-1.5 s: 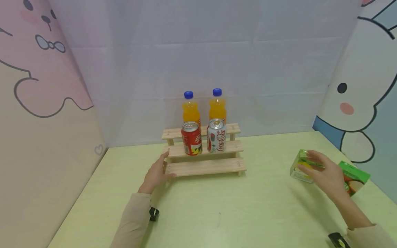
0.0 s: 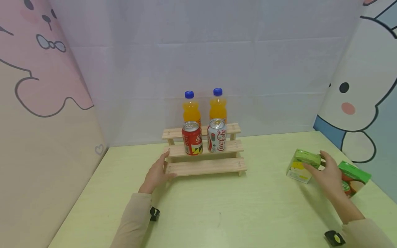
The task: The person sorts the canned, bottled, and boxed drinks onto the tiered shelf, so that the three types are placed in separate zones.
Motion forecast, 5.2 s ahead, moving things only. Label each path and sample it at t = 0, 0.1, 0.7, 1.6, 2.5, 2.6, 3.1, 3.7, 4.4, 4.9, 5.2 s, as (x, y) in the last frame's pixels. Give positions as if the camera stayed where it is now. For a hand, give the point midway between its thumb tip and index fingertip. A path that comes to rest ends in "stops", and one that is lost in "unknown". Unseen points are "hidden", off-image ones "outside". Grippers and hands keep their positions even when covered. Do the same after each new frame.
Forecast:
light green and yellow drink carton: (303, 166) (303, 166) (300, 167) (288, 164) (273, 163) (271, 163) (262, 163) (253, 163) (240, 162) (233, 163) (227, 163)
right hand: (312, 157) (313, 157) (310, 159) (300, 155) (284, 153) (282, 153) (272, 154) (261, 154) (247, 154) (239, 154) (233, 154)

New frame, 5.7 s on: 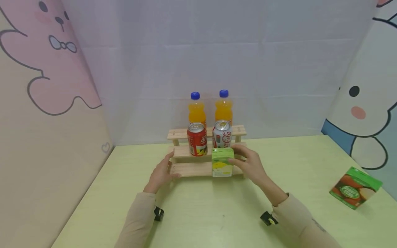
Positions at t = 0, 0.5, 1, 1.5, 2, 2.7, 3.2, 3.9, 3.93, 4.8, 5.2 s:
light green and yellow drink carton: (223, 162) (211, 161) (203, 160) (199, 161) stops
right hand: (228, 153) (216, 153) (208, 152) (203, 153) (203, 152) (205, 151) (209, 154) (220, 162) (221, 162) (247, 162) (258, 163)

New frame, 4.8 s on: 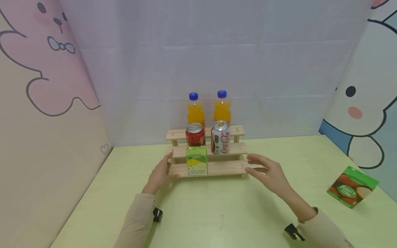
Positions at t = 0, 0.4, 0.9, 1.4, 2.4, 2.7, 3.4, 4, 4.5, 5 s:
right hand: (246, 162) (256, 163) (275, 161) (297, 160) (326, 165) (334, 166) (362, 168) (379, 177) (365, 179) (360, 183)

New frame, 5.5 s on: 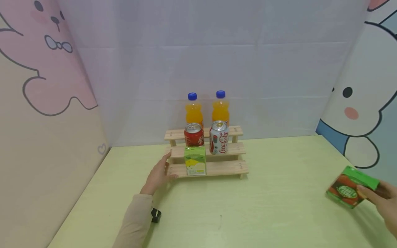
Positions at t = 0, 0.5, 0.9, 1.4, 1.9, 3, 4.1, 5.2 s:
green and red juice carton: (352, 187) (342, 184) (334, 182) (323, 180) (312, 175) (289, 167) (263, 160) (245, 156)
right hand: (360, 184) (350, 178) (343, 175) (332, 174) (316, 172) (292, 164) (269, 156) (248, 151)

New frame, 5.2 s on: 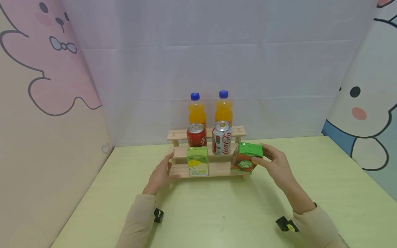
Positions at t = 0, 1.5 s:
green and red juice carton: (247, 158) (225, 160)
right hand: (252, 152) (228, 152)

